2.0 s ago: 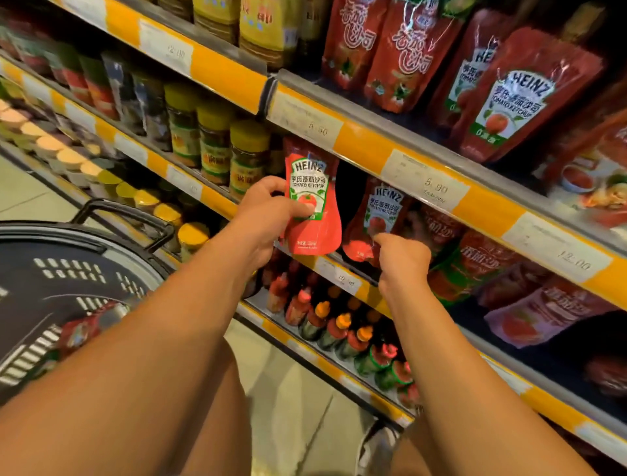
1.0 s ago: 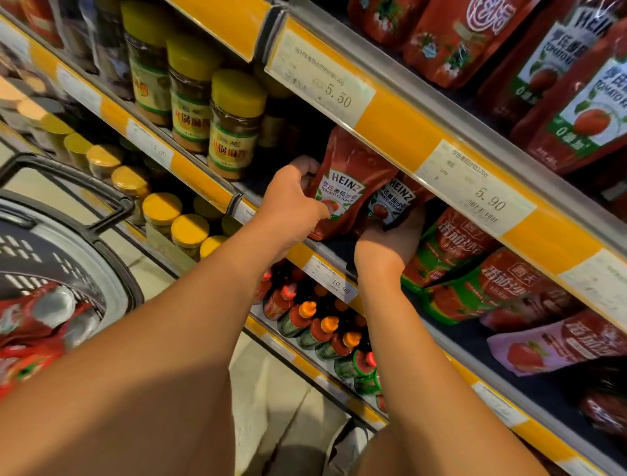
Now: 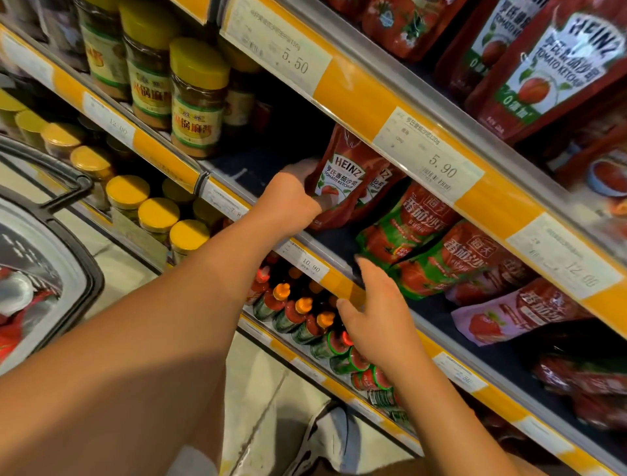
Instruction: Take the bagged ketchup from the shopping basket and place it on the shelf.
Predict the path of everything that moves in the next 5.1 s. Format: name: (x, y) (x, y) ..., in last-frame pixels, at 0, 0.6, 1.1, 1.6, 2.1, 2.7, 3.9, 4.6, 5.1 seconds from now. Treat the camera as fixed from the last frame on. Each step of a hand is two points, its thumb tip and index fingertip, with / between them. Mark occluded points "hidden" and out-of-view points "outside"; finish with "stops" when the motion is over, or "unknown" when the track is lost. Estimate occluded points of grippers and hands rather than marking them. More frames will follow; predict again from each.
red Heinz ketchup pouch: (343, 177) (365, 185) (356, 192) stops
left hand: (336, 198)/(334, 171) (359, 201)/(348, 165) (340, 191)/(323, 158) (23, 231)/(46, 180) outside outside outside outside outside
right hand: (339, 295)/(359, 250) (336, 307)/(355, 257) (317, 281)/(337, 237) (153, 240)/(179, 179) outside outside outside outside (21, 242)/(44, 238)

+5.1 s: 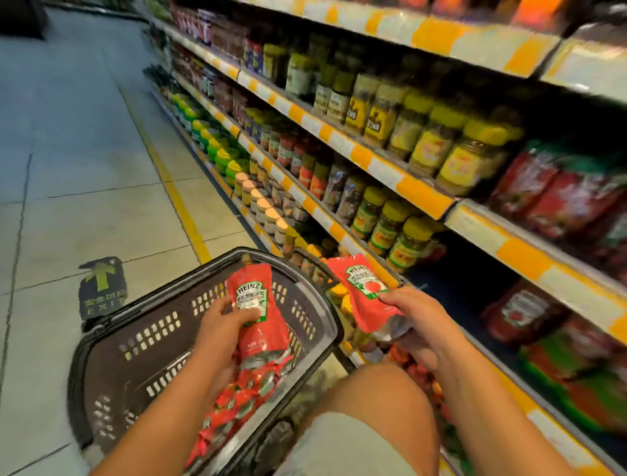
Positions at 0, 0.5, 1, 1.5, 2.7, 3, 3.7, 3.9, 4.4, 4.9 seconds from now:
red Heinz ketchup pouch: (256, 312) (451, 327) (483, 321) (471, 314) (456, 297) (454, 299) (457, 301) (464, 306) (493, 321) (514, 318)
red Heinz ketchup pouch: (367, 292) (514, 354) (535, 350) (540, 333) (515, 317) (516, 316) (523, 315) (522, 314) (538, 323) hidden
left hand: (261, 315)/(247, 297) (437, 329)/(424, 298) (474, 324)/(462, 299) (467, 325)/(462, 305) (459, 310)/(454, 287) (458, 312)/(454, 288) (462, 309)/(457, 289) (471, 305)/(465, 296) (497, 327)/(496, 313) (522, 321)/(520, 301)
right hand: (376, 299)/(381, 299) (498, 378)/(494, 350) (515, 351)/(516, 338) (527, 322)/(547, 332) (505, 322)/(524, 319) (507, 319)/(528, 317) (517, 313)/(545, 310) (526, 318)/(547, 312) (541, 367)/(539, 360) (513, 391)/(511, 377)

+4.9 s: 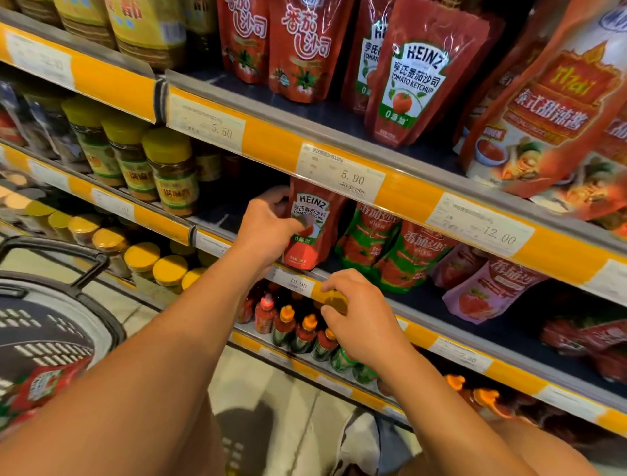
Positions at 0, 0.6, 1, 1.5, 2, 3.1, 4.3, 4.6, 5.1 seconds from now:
red Heinz ketchup pouch: (311, 221) (321, 221) (324, 221) stops
red Heinz ketchup pouch: (47, 385) (47, 385) (47, 385) (47, 385) (47, 385) (31, 395) outside outside outside
red ketchup pouch with green top: hidden hidden hidden hidden outside (37, 438) (30, 429) (26, 421) (24, 413)
left hand: (314, 222)/(306, 200) (322, 226)/(318, 201) (325, 233)/(312, 205) (197, 236)/(198, 217) outside outside (53, 421)/(52, 430) (41, 402)/(57, 398) (26, 415)/(21, 418)
right hand: (323, 303)/(320, 289) (322, 312)/(319, 297) (320, 312)/(317, 298) (242, 299)/(239, 279) outside (49, 401)/(69, 374) (4, 404)/(19, 396) outside/(17, 377) outside

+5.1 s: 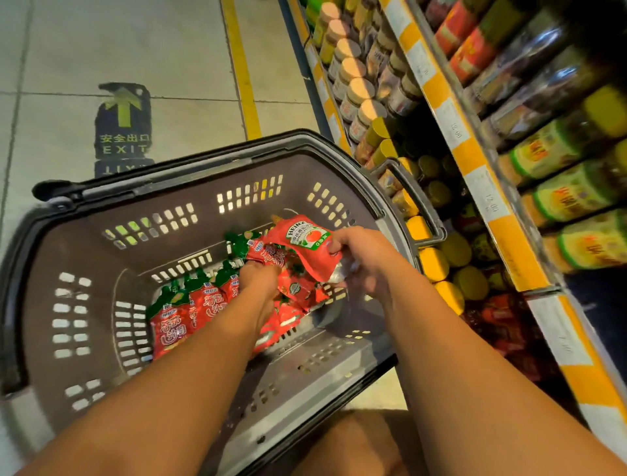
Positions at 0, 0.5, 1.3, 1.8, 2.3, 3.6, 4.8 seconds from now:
red Heinz ketchup pouch: (306, 243) (431, 295) outside outside outside outside outside
red ketchup pouch with green top: (274, 267) (294, 285) outside outside outside outside outside
left hand: (279, 274)/(273, 270) (289, 279)/(292, 278) outside outside outside outside outside
right hand: (332, 255)/(330, 248) (463, 278)/(457, 286) outside outside outside outside outside

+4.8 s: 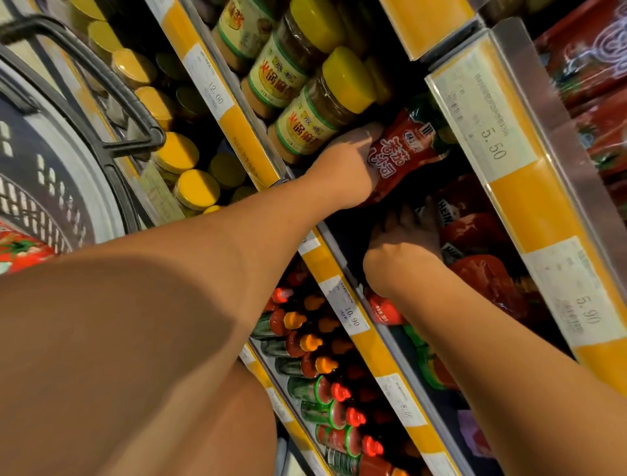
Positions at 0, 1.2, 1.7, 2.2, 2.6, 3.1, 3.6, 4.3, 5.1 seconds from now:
red Heinz ketchup pouch: (470, 238) (450, 282) stops
red ketchup pouch with green top: (402, 152) (426, 175) (429, 181) (433, 189) (433, 189) hidden hidden hidden hidden
left hand: (370, 162)/(375, 141) (418, 184)/(422, 163) unknown
right hand: (369, 252)/(380, 213) (352, 294)/(350, 265) (308, 328)/(350, 264) (311, 308)/(358, 252) (3, 253)/(74, 148) outside outside outside outside

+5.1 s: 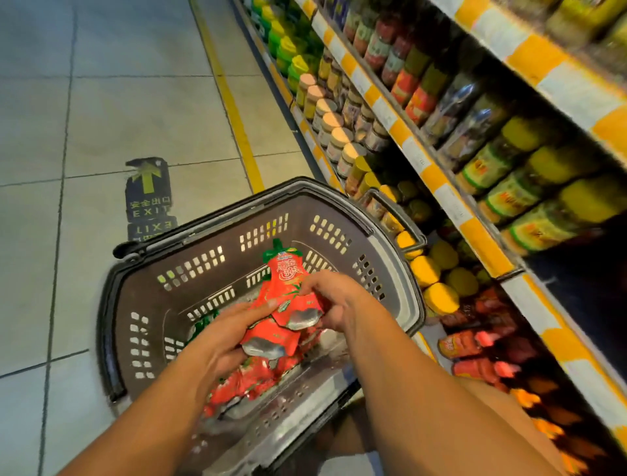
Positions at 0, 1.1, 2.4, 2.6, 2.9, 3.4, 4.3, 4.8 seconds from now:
red ketchup pouch with green top: (269, 324) (575, 305) outside outside outside outside outside outside
red ketchup pouch with green top: (292, 287) outside outside outside outside outside outside outside
left hand: (277, 306)/(284, 304) (579, 297)/(570, 288) (612, 276)/(612, 241) (607, 289)/(603, 243) (607, 283)/(587, 261) (622, 314)/(594, 302) (626, 303)/(614, 285) (626, 305)/(613, 289)
right hand: (300, 299)/(295, 289) outside outside outside outside (614, 334)/(603, 330) (622, 314)/outside (626, 313)/outside

